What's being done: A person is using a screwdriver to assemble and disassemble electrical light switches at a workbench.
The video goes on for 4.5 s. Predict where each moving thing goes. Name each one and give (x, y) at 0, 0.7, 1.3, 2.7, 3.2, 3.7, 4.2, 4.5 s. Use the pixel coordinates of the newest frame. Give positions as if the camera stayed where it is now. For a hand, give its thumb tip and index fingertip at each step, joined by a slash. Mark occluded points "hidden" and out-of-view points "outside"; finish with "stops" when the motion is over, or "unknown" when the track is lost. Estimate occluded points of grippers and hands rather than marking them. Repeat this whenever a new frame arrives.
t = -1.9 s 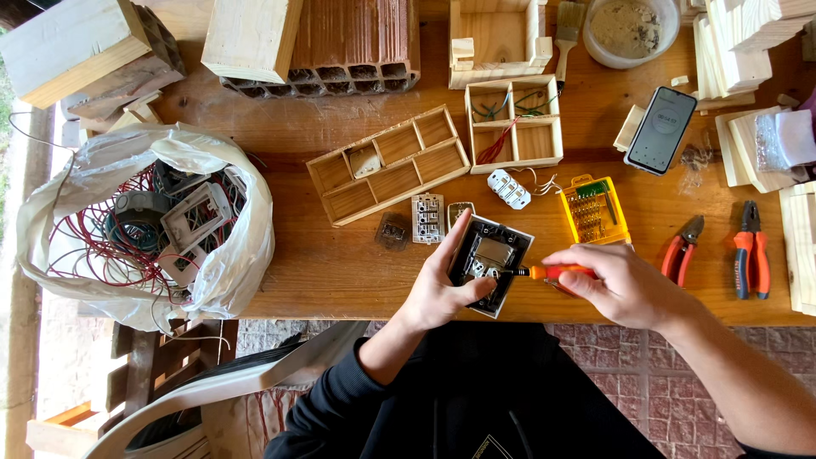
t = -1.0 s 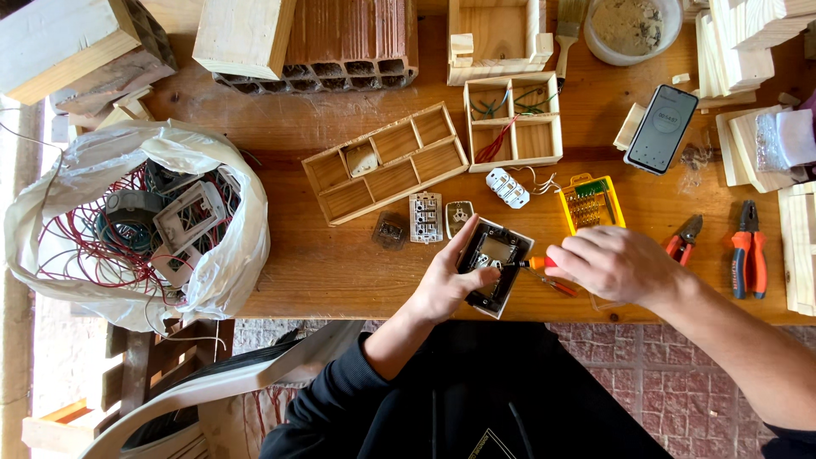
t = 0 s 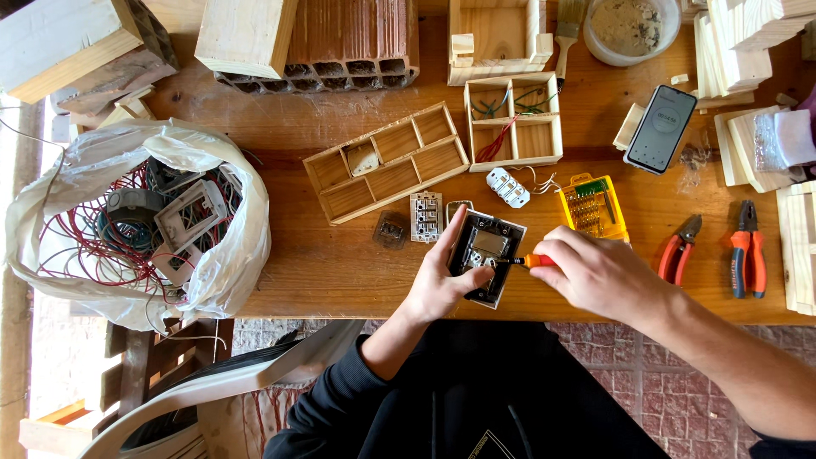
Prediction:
black and white light switch plate: (487, 258) (493, 258) (494, 252) (486, 249) (480, 249) (464, 235) (470, 240) (470, 231)
short orange-red bit screwdriver: (538, 260) (542, 259) (545, 256) (535, 248) (530, 249) (535, 250) (532, 255) (527, 240)
left hand: (491, 270)/(462, 200) (499, 271)/(470, 202) (501, 266)/(474, 198) (493, 263)/(466, 197) (485, 263)/(455, 198) (448, 229)/(439, 200) (461, 242)/(457, 220) (455, 244)/(446, 206)
right hand: (539, 273)/(541, 260) (540, 272)/(541, 257) (535, 262)/(542, 256) (534, 251)/(541, 252) (527, 257)/(532, 251) (532, 261)/(532, 244) (533, 265)/(531, 255) (517, 253)/(521, 245)

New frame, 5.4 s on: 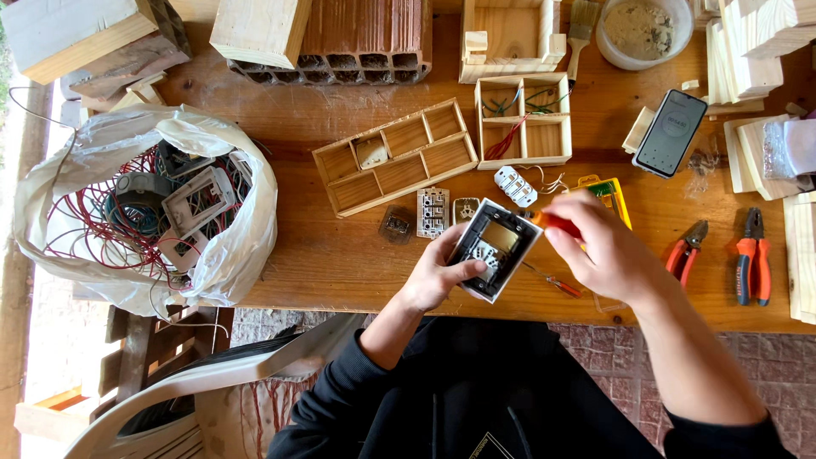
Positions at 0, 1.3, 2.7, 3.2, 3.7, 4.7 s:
short orange-red bit screwdriver: (548, 221) (541, 269) stops
left hand: (487, 263)/(485, 221) (491, 261)/(474, 200) stops
right hand: (549, 228)/(542, 214) (544, 273)/(538, 272) (556, 270)/(550, 271) (553, 276)/(544, 273) (552, 272)/(544, 266) (549, 276)/(547, 260)

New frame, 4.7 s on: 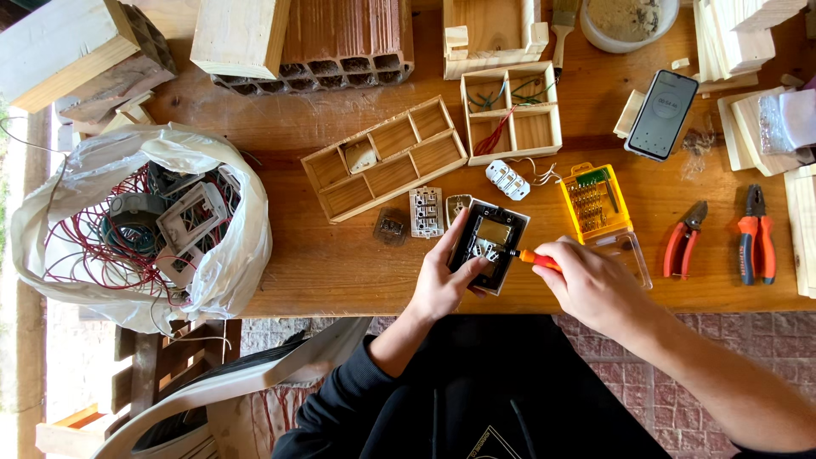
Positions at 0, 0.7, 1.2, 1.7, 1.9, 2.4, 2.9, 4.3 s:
right hand: (543, 270)/(539, 254) (534, 263)/(533, 249) (531, 261)/(535, 258) (535, 274)/(532, 262) (531, 277)/(531, 268) (527, 267)/(527, 261) (532, 274)/(530, 265) (543, 277)/(537, 271)

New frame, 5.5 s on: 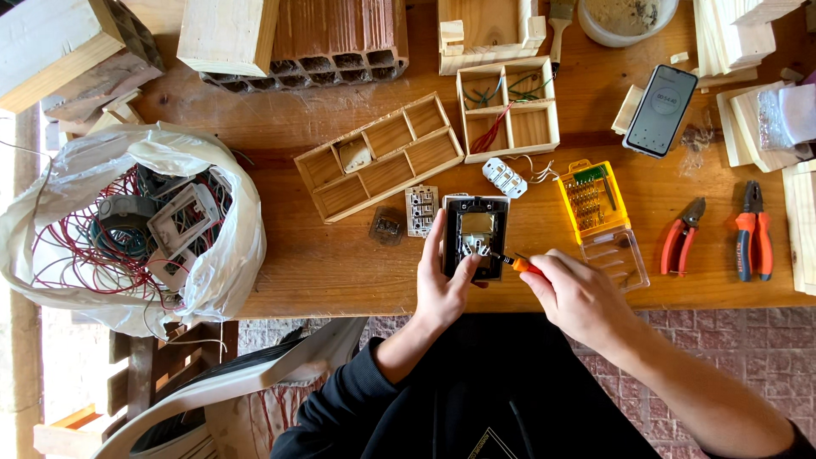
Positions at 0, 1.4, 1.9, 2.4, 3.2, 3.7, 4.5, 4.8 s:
left hand: (474, 254)/(436, 208) (479, 250)/(443, 206) (468, 247)/(446, 212) (468, 249)/(453, 219) (477, 255)/(444, 213) (474, 253)/(441, 213) (476, 242)/(464, 222) (480, 232)/(467, 215)
right hand: (525, 278)/(528, 265) (525, 271)/(528, 261) (530, 274)/(528, 260) (528, 270)/(520, 259) (519, 285)/(527, 276) (519, 274)/(524, 262) (515, 279)/(518, 269) (509, 266)/(517, 259)

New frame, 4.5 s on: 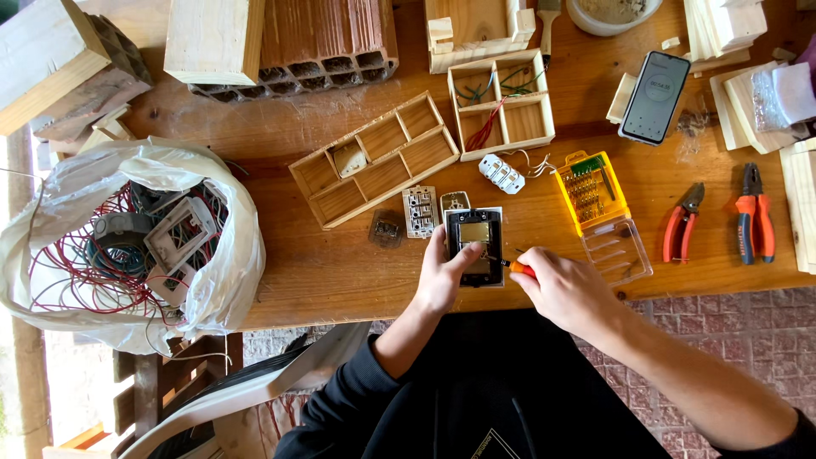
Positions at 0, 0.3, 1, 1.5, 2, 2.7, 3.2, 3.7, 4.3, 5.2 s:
black and white light switch plate: (474, 247) (473, 238) (466, 220) (456, 209) (467, 214) (479, 223) (480, 221) (478, 218) (476, 221) (478, 227)
short orange-red bit screwdriver: (522, 268) (519, 257) (508, 234) (522, 215) stops
long thin red-handled screwdriver: (539, 255) (539, 255) (539, 255) (539, 255) (566, 253) (611, 228) (591, 236) (572, 243) (557, 253) (554, 266)
left hand: (477, 241)/(464, 221) (480, 231)/(466, 214) (476, 213)/(460, 199) (454, 200)/(444, 186) (462, 204)/(454, 189) (476, 220)/(468, 197) (485, 219)/(474, 196) (489, 211)/(473, 197) (487, 211)/(470, 201) (489, 216)/(472, 208)
right hand: (517, 276)/(521, 265) (511, 263)/(519, 255) (507, 234)/(513, 250) (519, 223)/(522, 216) (547, 259)/(554, 255) (574, 269)/(568, 258) (579, 263)/(568, 263) (555, 266)/(562, 247) (548, 268)/(550, 245) (547, 262)/(553, 245)

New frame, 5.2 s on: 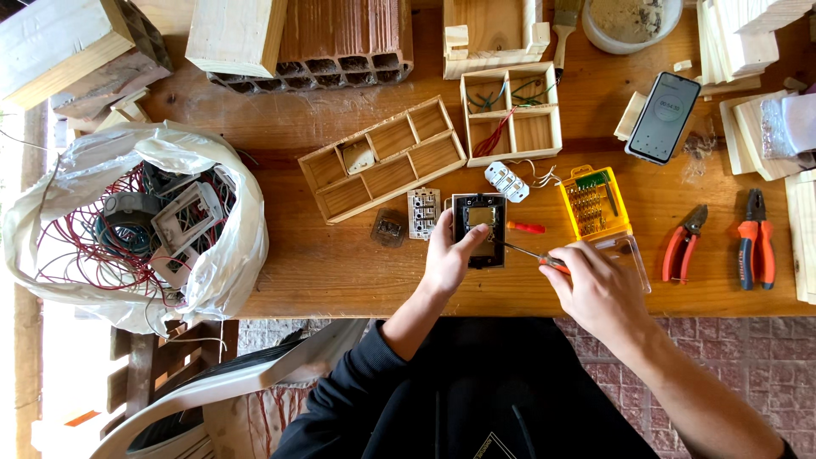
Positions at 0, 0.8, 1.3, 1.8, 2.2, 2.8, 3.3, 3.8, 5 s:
long thin red-handled screwdriver: (546, 260) (544, 273) (544, 273) (543, 271) (547, 265) (546, 269) (545, 264) (543, 260) (535, 245)
left hand: (491, 220)/(475, 212) (474, 228)/(475, 210) (478, 230)/(479, 214) (482, 229)/(479, 207) (483, 227)/(476, 203) (487, 226)/(477, 206) (493, 226)/(481, 205) (491, 226)/(477, 210) (492, 216)/(475, 206)
right hand: (546, 271)/(553, 254) (544, 283)/(549, 270) (547, 285)/(553, 271) (547, 279)/(549, 274) (550, 272)/(549, 270) (540, 279)/(546, 258) (535, 275)/(543, 255) (528, 267)/(545, 254) (537, 247)/(539, 243)

